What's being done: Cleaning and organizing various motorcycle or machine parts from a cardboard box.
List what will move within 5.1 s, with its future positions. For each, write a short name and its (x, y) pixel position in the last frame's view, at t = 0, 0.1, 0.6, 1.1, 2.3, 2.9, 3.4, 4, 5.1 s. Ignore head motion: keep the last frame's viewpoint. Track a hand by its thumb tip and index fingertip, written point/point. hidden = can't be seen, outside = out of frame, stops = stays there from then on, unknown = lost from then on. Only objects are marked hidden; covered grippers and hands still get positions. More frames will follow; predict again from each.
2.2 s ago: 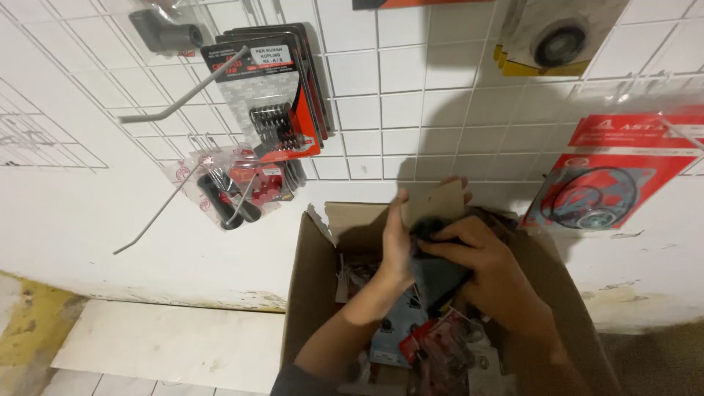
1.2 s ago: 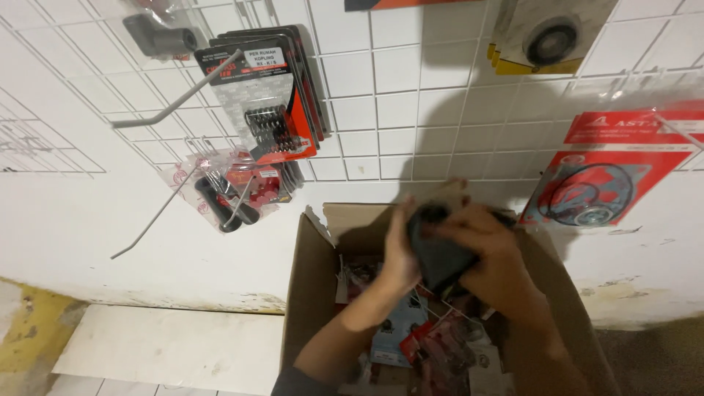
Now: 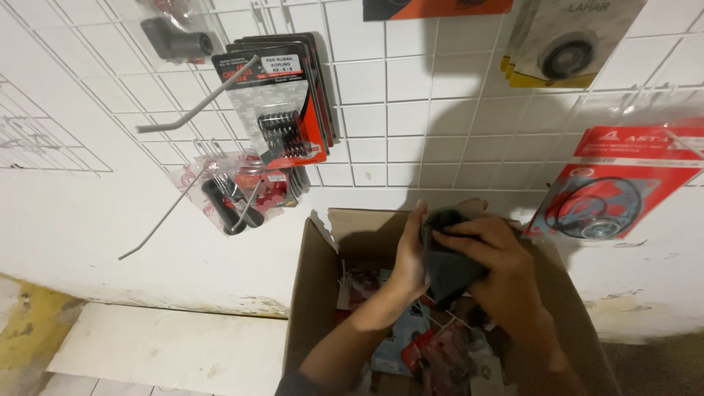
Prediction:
dark gray and yellow cleaning cloth: (449, 262) (486, 234) (462, 244) (457, 247) (477, 240) (454, 261) (479, 234) (489, 229) (469, 241)
carded metal ring in black and orange package: (460, 211) (442, 237) (438, 233) (448, 223) (427, 222) (429, 216) (442, 230) (445, 234) (434, 226)
left hand: (419, 191)/(447, 195) (412, 198)/(413, 197) (427, 197)/(430, 197) (424, 196)/(441, 198) (391, 204)/(403, 191) (409, 177)/(439, 178) (423, 199)/(431, 205) (420, 222)/(434, 205) (415, 192)/(453, 179)
right hand: (468, 264)/(444, 237) (501, 239)/(481, 216) (472, 253)/(459, 230) (469, 256)/(450, 229) (490, 261)/(472, 221) (481, 279)/(447, 240) (478, 253)/(476, 209) (495, 240)/(492, 199) (479, 264)/(471, 213)

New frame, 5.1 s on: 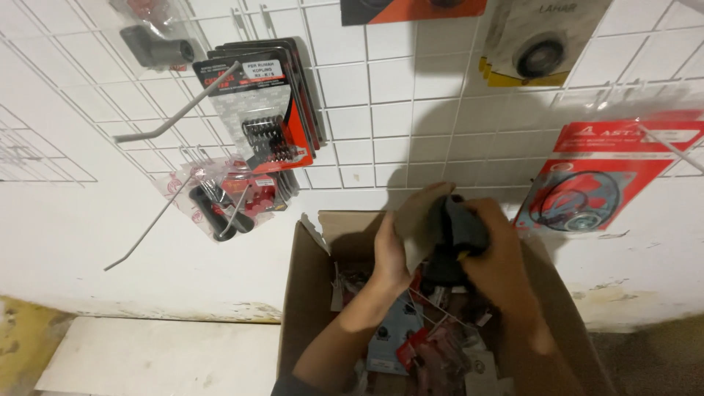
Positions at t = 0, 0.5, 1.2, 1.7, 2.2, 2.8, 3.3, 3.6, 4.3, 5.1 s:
dark gray and yellow cleaning cloth: (456, 236) (466, 241) (477, 228) (462, 240) (460, 229) (487, 219) (471, 235) (479, 236) (462, 254) (470, 235)
carded metal ring in black and orange package: (420, 223) (429, 214) (446, 207) (469, 203) (455, 209) (441, 216) (432, 209) (430, 212) (434, 210) (419, 208)
left hand: (401, 190)/(437, 177) (433, 205)/(429, 170) (429, 248)/(436, 207) (449, 194)/(468, 184) (452, 243)/(445, 207) (424, 197)/(426, 189) (410, 196)/(427, 184) (412, 196)/(424, 171) (408, 200)/(435, 175) (382, 186)/(419, 163)
right hand: (466, 259)/(457, 209) (423, 246)/(451, 210) (465, 237)/(480, 198) (447, 234)/(455, 220) (448, 225)/(455, 202) (488, 214)/(485, 193) (476, 251)/(479, 218) (487, 262)/(499, 216) (485, 270)/(462, 226) (484, 254)/(474, 213)

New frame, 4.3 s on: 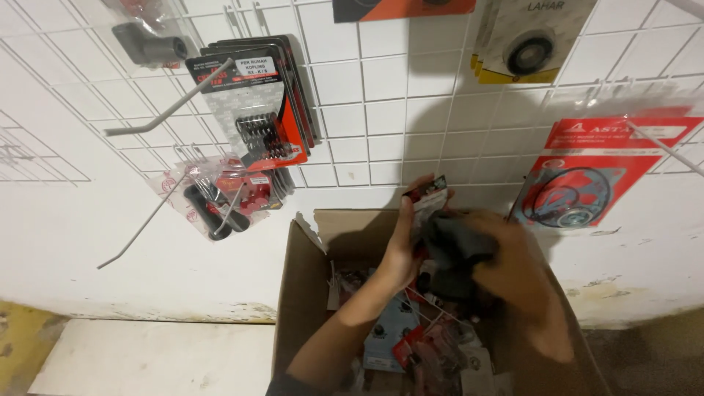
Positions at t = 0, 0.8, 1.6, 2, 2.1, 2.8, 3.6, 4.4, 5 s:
dark gray and yellow cleaning cloth: (454, 251) (462, 233) (421, 289) (400, 365) stops
carded metal ring in black and orange package: (427, 209) (412, 207) (391, 198) (429, 218) (441, 223) outside outside outside hidden
left hand: (401, 199)/(428, 174) (375, 185)/(412, 163) (375, 192)/(386, 188) (420, 211)/(422, 219) (432, 216)/(434, 219) unknown
right hand: (477, 268)/(455, 225) (477, 252)/(466, 211) (433, 314)/(401, 259) (493, 244)/(481, 229) (504, 239)/(491, 222) unknown

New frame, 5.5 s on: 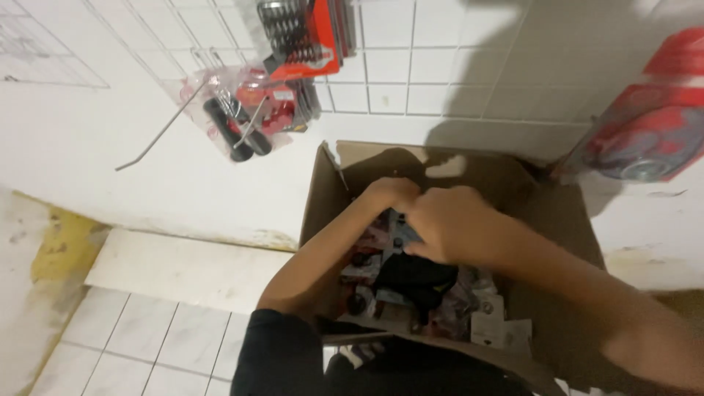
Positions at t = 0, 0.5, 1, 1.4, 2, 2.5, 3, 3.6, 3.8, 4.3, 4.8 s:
dark gray and yellow cleaning cloth: (416, 280) (402, 265) (408, 171) (442, 114) (395, 64) (445, 52) (450, 45) (478, 51) (416, 62) (416, 82) (429, 97)
red and clear packet of small parts: (372, 233) (361, 214) (374, 208) (388, 155) (379, 39) (381, 75) (398, 112) (410, 97) (396, 146) (379, 109) (381, 114)
left hand: (413, 200)/(408, 204) (377, 226)/(378, 212) (387, 204)/(380, 181) (396, 113)/(398, 99) (378, 83)/(425, 74) (382, 99)/(430, 91) (407, 110)/(443, 103) (404, 125)/(446, 148) (399, 128)/(421, 144) (384, 95)/(423, 102) (373, 102)/(413, 108)
right hand: (412, 249)/(438, 235) (405, 258)/(394, 242) (422, 192)/(412, 159) (426, 144)/(441, 106) (411, 204)/(408, 158) (441, 168)/(439, 135) (449, 163)/(443, 129) (467, 155)/(465, 123) (425, 172)/(427, 142) (436, 169)/(431, 144) (449, 158)/(453, 133)

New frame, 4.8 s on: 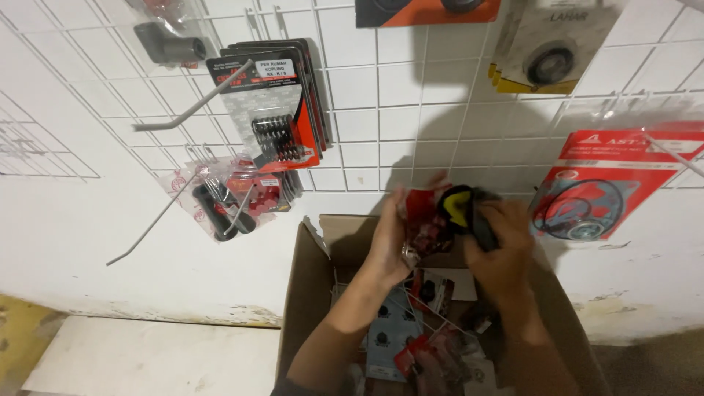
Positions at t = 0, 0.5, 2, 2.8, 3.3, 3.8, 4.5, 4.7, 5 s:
dark gray and yellow cleaning cloth: (466, 215) (461, 219) (439, 228) (450, 222) (480, 209) (430, 231) (424, 233) (417, 243) (421, 242)
red and clear packet of small parts: (425, 222) (412, 213) (423, 253) (427, 243) (445, 235) (420, 205) stops
left hand: (398, 187)/(432, 189) (376, 179)/(423, 167) (413, 191)/(434, 190) (424, 204)/(458, 211) (424, 203)/(458, 205) (409, 211)/(422, 198) (403, 186)/(438, 188) (393, 178)/(417, 183) (385, 178)/(435, 187)
right hand: (466, 236)/(470, 214) (453, 251)/(452, 234) (426, 257)/(435, 223) (448, 246)/(453, 219) (465, 223)/(477, 205) (433, 247)/(415, 229) (432, 252)/(409, 236) (434, 262)/(401, 251) (434, 258)/(404, 243)

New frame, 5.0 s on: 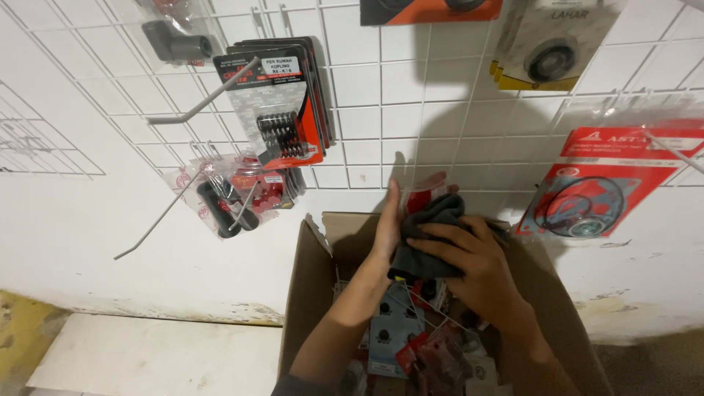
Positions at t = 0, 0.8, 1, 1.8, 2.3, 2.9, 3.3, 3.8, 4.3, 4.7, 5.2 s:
dark gray and yellow cleaning cloth: (427, 240) (454, 224) (472, 223) (464, 235) (469, 241) (480, 223) (440, 203) (434, 249) (448, 246) (434, 257) (428, 269)
red and clear packet of small parts: (424, 198) (410, 207) (424, 223) (416, 211) (421, 217) (437, 201) (419, 208) (463, 204) (452, 207) (452, 210) (420, 209)
left hand: (391, 176)/(441, 185) (373, 185)/(410, 170) (400, 183)/(418, 187) (396, 177)/(416, 188) (400, 179)/(410, 183) (455, 212)/(441, 186) (407, 198)/(429, 175) (441, 234)/(446, 195) (438, 213)/(455, 212) (437, 215)/(445, 204) (406, 202)/(414, 197)
right hand: (440, 256)/(411, 241) (461, 249)/(440, 224) (464, 222)/(470, 200) (455, 236)/(467, 216) (447, 238)/(470, 218) (465, 211)/(485, 192) (450, 217)/(458, 186) (439, 269)/(436, 235) (456, 273)/(447, 234) (441, 283)/(424, 249) (453, 299)/(408, 269)

